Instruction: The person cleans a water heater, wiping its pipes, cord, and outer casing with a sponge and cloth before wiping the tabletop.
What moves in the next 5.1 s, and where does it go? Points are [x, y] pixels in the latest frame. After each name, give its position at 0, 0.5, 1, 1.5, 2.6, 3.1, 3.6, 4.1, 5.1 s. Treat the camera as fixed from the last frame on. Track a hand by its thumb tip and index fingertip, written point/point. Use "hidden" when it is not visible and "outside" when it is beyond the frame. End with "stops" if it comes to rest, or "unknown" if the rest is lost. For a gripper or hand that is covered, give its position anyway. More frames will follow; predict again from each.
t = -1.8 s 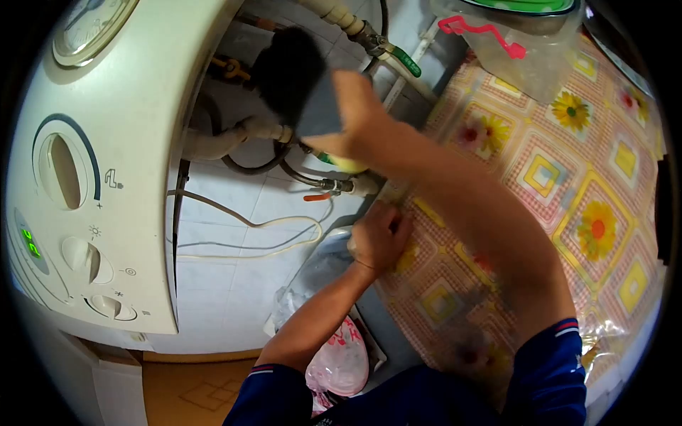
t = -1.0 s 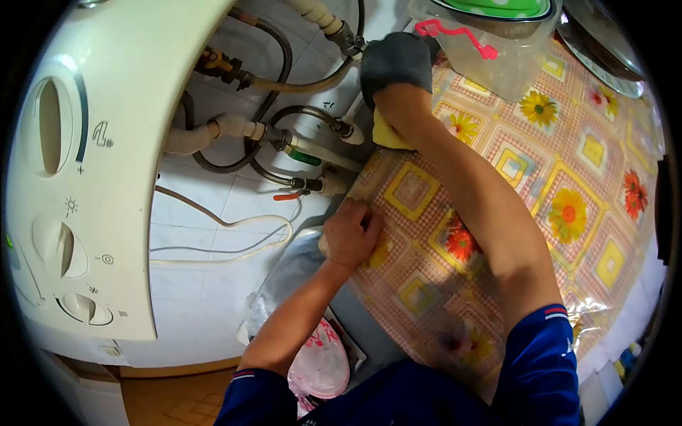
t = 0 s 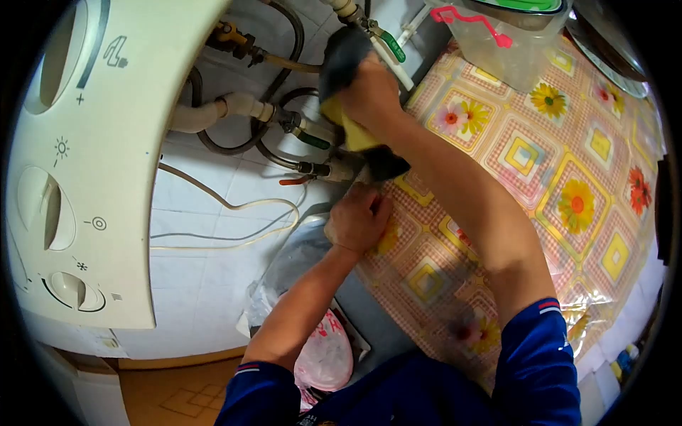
gray and yellow cloth: [346, 91] [327, 83] [324, 79] [314, 29] [233, 110] [278, 115] [355, 122] [361, 120] [346, 178]
left hand: [388, 199]/[374, 204] [387, 198]/[374, 204] [386, 200]/[373, 205] [385, 200]/[371, 204] [393, 213]/[382, 191] [388, 208]/[379, 197] [389, 199]/[375, 203] [388, 199]/[374, 203] [382, 202]/[371, 199]
right hand: [339, 89]/[341, 76] [328, 77]/[328, 57] [325, 82]/[328, 66] [310, 49]/[309, 25] [220, 142]/[210, 123] [281, 143]/[285, 133] [350, 127]/[359, 125] [357, 123]/[368, 122] [330, 151]/[340, 140]

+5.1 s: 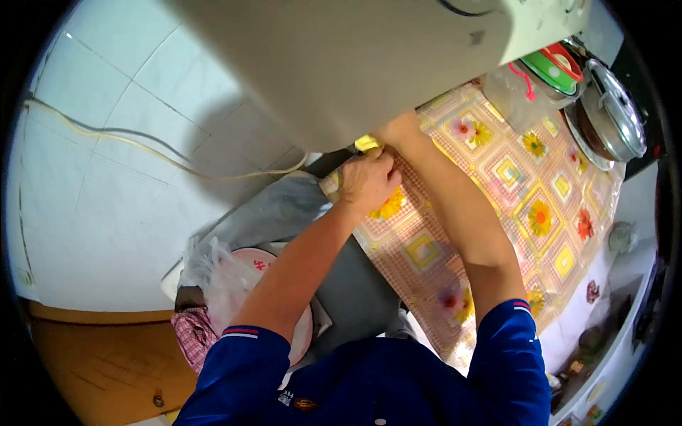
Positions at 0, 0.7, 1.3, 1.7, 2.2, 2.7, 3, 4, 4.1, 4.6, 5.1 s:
gray and yellow cloth: [365, 143] [325, 124] [378, 93] [403, 96] [398, 99] [398, 117] [400, 104] [423, 129] [421, 145] [342, 130] [301, 110]
left hand: [396, 172]/[386, 167] [396, 172]/[387, 164] [400, 169]/[386, 172] [399, 171]/[384, 175] [400, 169]/[385, 172] [398, 169]/[384, 174] [399, 169]/[386, 174] [398, 169]/[388, 166] [394, 173]/[385, 161] [401, 168]/[396, 157] [392, 195]/[392, 172]
right hand: [364, 112]/[373, 108] [332, 119]/[321, 100] [387, 102]/[394, 100] [411, 86]/[412, 88] [401, 83]/[401, 83] [393, 88]/[390, 87] [409, 85]/[408, 84] [436, 98]/[426, 94] [439, 110]/[424, 108] [369, 85]/[351, 72] [309, 71]/[307, 51]

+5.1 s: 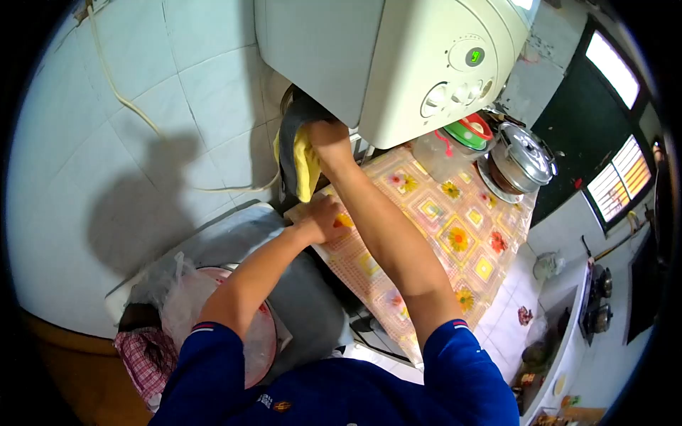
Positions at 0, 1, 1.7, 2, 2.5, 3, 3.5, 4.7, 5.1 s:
gray and yellow cloth: [298, 147] [296, 210] [284, 228] [311, 151] [280, 199] [250, 255] [231, 266] [211, 253] [175, 222]
white power cord: [240, 190] [246, 234] [241, 235] [258, 234] [244, 230] [190, 230] [191, 228] [238, 220] [225, 205]
left hand: [343, 224]/[343, 207] [276, 143]/[282, 146] [277, 164]/[280, 167] [283, 168]/[288, 177] [253, 185]/[262, 180] [248, 210]/[248, 199] [238, 245]/[236, 220] [210, 229]/[216, 221] [176, 204]/[190, 190]
right hand: [312, 121]/[312, 107] [274, 180]/[274, 176] [293, 202]/[284, 203] [320, 113]/[322, 104] [265, 183]/[264, 179] [244, 229]/[238, 225] [242, 235]/[230, 239] [306, 193]/[303, 198] [302, 193]/[300, 200]

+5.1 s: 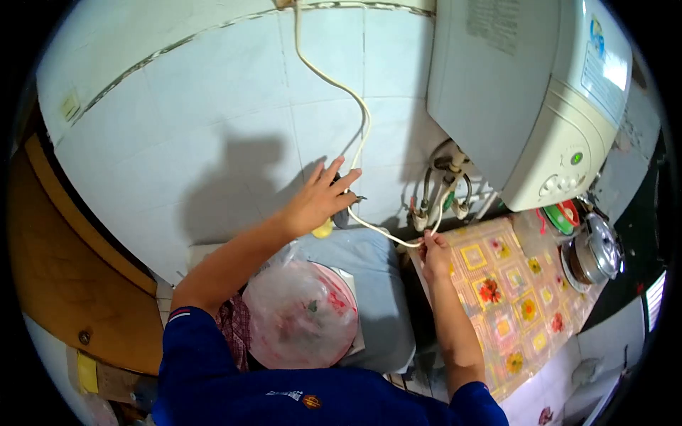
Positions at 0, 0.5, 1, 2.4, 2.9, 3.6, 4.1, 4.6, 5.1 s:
gray and yellow cloth: [330, 213] [291, 77] [308, 57] [325, 132] [335, 201] [361, 270] [368, 284] [366, 271] [395, 243]
white power cord: [357, 218] [338, 206] [341, 196] [359, 219] [355, 237] [373, 190] [386, 183] [352, 190] [353, 198]
left hand: [338, 200]/[353, 194] [261, 54]/[266, 33] [286, 17]/[281, 19] [333, 94]/[332, 99] [350, 178]/[347, 174] [372, 251]/[366, 246] [378, 264]/[378, 256] [368, 241]/[372, 236] [372, 245]/[380, 238]
right hand: [427, 231]/[423, 236] [426, 238]/[428, 236] [357, 160]/[369, 147] [333, 173]/[330, 161] [350, 194]/[349, 189] [356, 158]/[356, 168] [349, 197]/[356, 215] [356, 252]/[366, 222] [404, 240]/[407, 214]

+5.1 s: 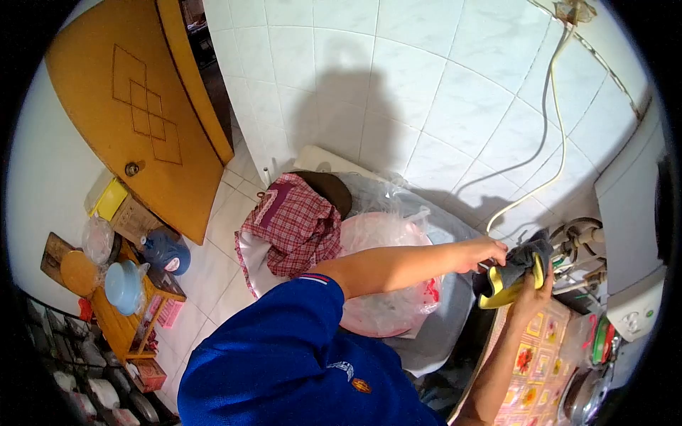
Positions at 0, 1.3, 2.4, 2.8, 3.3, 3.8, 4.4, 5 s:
gray and yellow cloth: [515, 273] [546, 279] [537, 296] [554, 304] [521, 319] [623, 260] [637, 243] [631, 241]
white power cord: [506, 209] [494, 247] [585, 147] stops
left hand: [502, 262]/[509, 260] [498, 242]/[503, 233] [541, 246]/[543, 235] [585, 221]/[581, 210] [520, 290]/[524, 273] [640, 282]/[656, 264] unknown
right hand: [523, 275]/[539, 257] [551, 289]/[563, 271] [570, 317]/[581, 310] [589, 331]/[587, 322] [490, 386]/[496, 364] unknown

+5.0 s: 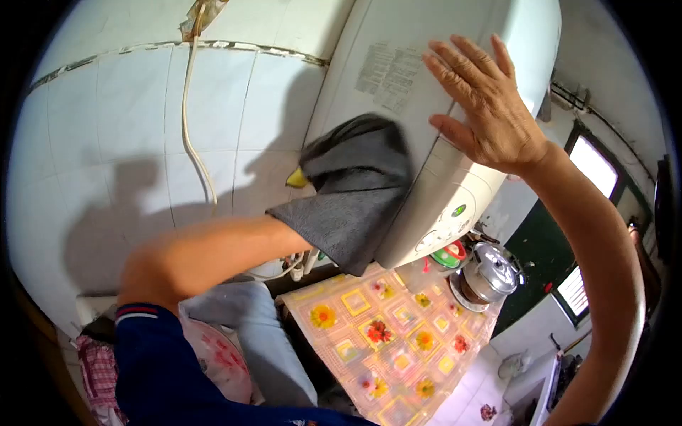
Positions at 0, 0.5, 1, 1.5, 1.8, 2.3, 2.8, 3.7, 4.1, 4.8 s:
gray and yellow cloth: [352, 190] [364, 100] [393, 63] [439, 31] outside [432, 6] outside outside [388, 6] outside
left hand: [384, 207]/[398, 176] [396, 84]/[396, 67] [453, 80]/[448, 55] [507, 42]/[499, 22] outside outside outside outside outside outside
right hand: [440, 103]/[435, 55] [463, 76]/[482, 6] [462, 88]/[484, 4] [464, 85]/[488, 0] [466, 89]/[480, 2] [471, 24]/outside [468, 21]/outside [480, 35]/outside [483, 35]/outside [479, 36]/outside

